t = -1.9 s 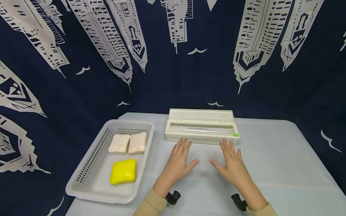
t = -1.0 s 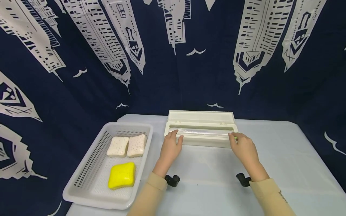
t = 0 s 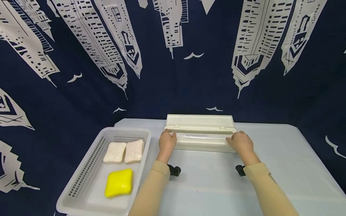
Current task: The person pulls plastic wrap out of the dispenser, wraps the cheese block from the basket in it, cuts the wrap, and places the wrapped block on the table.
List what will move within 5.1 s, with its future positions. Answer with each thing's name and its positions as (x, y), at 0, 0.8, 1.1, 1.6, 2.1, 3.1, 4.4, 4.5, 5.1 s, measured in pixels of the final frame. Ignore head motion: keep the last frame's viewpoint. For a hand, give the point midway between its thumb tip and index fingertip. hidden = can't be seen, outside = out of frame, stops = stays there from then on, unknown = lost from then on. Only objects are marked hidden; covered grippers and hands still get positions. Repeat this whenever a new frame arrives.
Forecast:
clear plastic wrap sheet: (201, 137) (202, 138) (202, 138) (202, 137) (203, 137) (202, 134) (204, 112) (205, 111) (208, 110)
left hand: (176, 132) (179, 136) (178, 135) (177, 136) (179, 136) (175, 129) (170, 90) (169, 87) (163, 78)
right hand: (235, 141) (237, 141) (236, 137) (234, 137) (234, 136) (236, 129) (248, 94) (250, 90) (252, 77)

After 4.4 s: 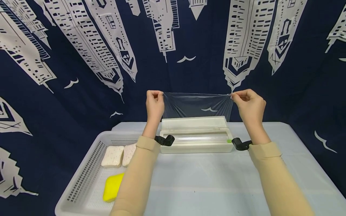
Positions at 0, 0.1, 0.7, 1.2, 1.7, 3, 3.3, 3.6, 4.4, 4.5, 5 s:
clear plastic wrap sheet: (197, 112) (197, 111) (201, 109) (202, 110) (200, 110) (195, 98) (192, 96) (188, 94) (181, 87) (181, 86) (188, 93)
left hand: (165, 92) (163, 90) (156, 81) (176, 109) (171, 97) (153, 68) (149, 64) (141, 57) (117, 48) (115, 48) (121, 68)
right hand: (238, 93) (239, 90) (240, 78) (241, 80) (248, 78) (259, 68) (258, 64) (259, 59) (253, 43) (254, 40) (275, 45)

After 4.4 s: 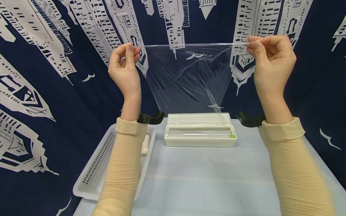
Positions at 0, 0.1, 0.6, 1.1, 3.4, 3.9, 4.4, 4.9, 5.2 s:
clear plastic wrap sheet: (190, 81) (190, 80) (197, 86) (200, 138) (200, 183) (200, 180) stops
left hand: (135, 45) (134, 44) (140, 62) (158, 128) (171, 199) (182, 169) (179, 170) (177, 170) (175, 170)
right hand: (258, 40) (259, 37) (278, 42) unknown

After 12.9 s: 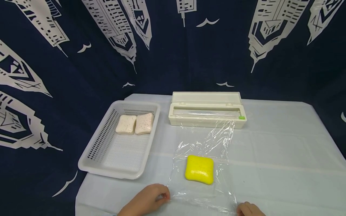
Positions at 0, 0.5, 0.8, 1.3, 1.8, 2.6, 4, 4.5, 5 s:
yellow cheese block: (200, 169) (200, 169) (200, 169) (200, 169) (200, 169) (200, 169) (200, 163) (201, 151) (201, 145)
clear plastic wrap sheet: (203, 167) (204, 157) (203, 156) (204, 156) (204, 156) (204, 156) (203, 148) (203, 142) (203, 143)
left hand: (172, 201) (174, 173) (177, 158) (177, 156) (179, 162) (178, 162) (195, 163) (195, 146) (192, 139)
right hand: outside (239, 191) (237, 173) (234, 168) (233, 173) (238, 171) (215, 171) (216, 156) (218, 143)

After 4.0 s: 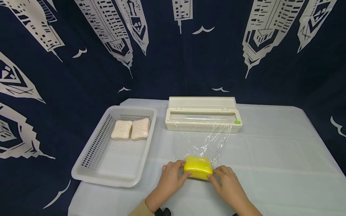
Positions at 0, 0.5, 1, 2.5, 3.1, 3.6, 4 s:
yellow cheese block: (198, 168) (199, 156) (198, 150) (201, 144) stops
clear plastic wrap sheet: (201, 153) (201, 147) (200, 147) (203, 145) stops
left hand: (192, 168) (192, 151) (189, 144) (181, 133) (223, 124) (236, 124) (242, 124)
right hand: (213, 175) (213, 160) (215, 148) (237, 138) (238, 122) (234, 123) (237, 124)

